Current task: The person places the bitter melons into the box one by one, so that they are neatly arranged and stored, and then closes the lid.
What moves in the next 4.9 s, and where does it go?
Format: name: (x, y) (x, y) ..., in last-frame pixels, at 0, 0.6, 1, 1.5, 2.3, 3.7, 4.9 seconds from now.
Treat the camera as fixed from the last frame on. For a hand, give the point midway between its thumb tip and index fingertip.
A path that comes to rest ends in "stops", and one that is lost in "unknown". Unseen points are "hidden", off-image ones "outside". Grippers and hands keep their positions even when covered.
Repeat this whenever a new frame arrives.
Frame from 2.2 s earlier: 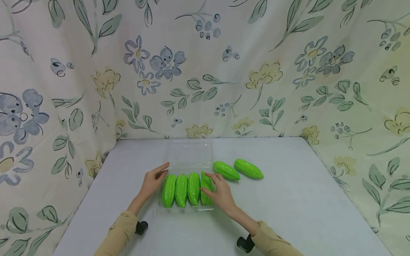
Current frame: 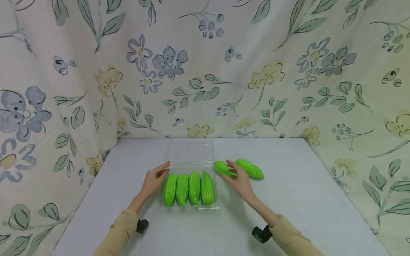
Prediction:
green bitter melon: (224, 169) (224, 169) (224, 169) (227, 170) (227, 170) (232, 167) (215, 166)
right hand: (223, 168) (233, 169) (234, 173) (234, 173) (234, 173) (240, 170) (225, 167)

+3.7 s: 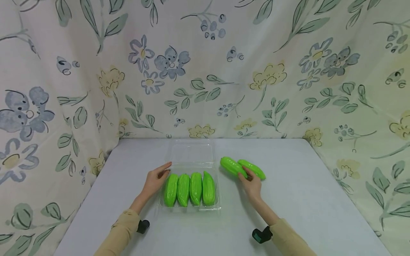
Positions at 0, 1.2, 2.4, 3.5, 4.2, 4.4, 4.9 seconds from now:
green bitter melon: (233, 168) (216, 167) (194, 176) (181, 189) (175, 188) stops
right hand: (241, 171) (227, 168) (203, 170) (184, 180) (176, 172) stops

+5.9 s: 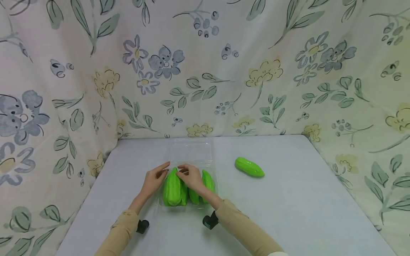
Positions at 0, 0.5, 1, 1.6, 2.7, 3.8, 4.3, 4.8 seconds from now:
right hand: (176, 171) (178, 171) (178, 174) (184, 174) (201, 172) (231, 158) (239, 159) (243, 162)

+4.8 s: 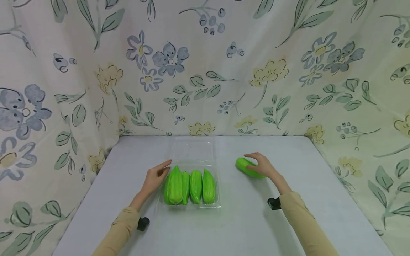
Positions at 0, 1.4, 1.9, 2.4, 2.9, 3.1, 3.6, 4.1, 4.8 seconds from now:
green bitter melon: (250, 168) (249, 169) (248, 169) (248, 170) (249, 168) (250, 168) (249, 167) (242, 168) (228, 171)
right hand: (245, 162) (246, 167) (246, 166) (246, 166) (248, 163) (249, 163) (249, 161) (241, 162) (228, 165)

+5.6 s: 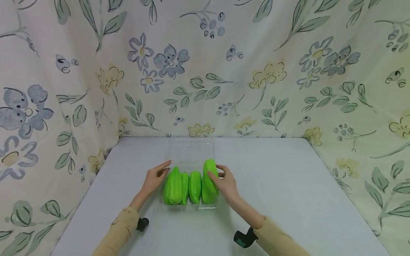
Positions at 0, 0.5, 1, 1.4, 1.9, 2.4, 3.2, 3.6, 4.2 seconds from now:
green bitter melon: (211, 177) (207, 181) (205, 183) (203, 185) stops
right hand: (212, 170) (207, 174) (204, 176) (202, 177) (201, 178) (202, 181) stops

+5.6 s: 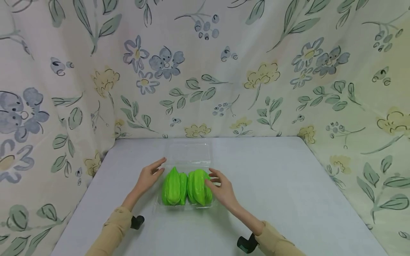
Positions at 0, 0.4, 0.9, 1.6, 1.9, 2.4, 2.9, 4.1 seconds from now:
left hand: (164, 164) (159, 161) (157, 158) (161, 159) (161, 159) (162, 159) (161, 156) (162, 165)
right hand: (206, 175) (214, 159) (217, 153) (214, 160) (212, 160) (211, 159) (212, 158) (220, 164)

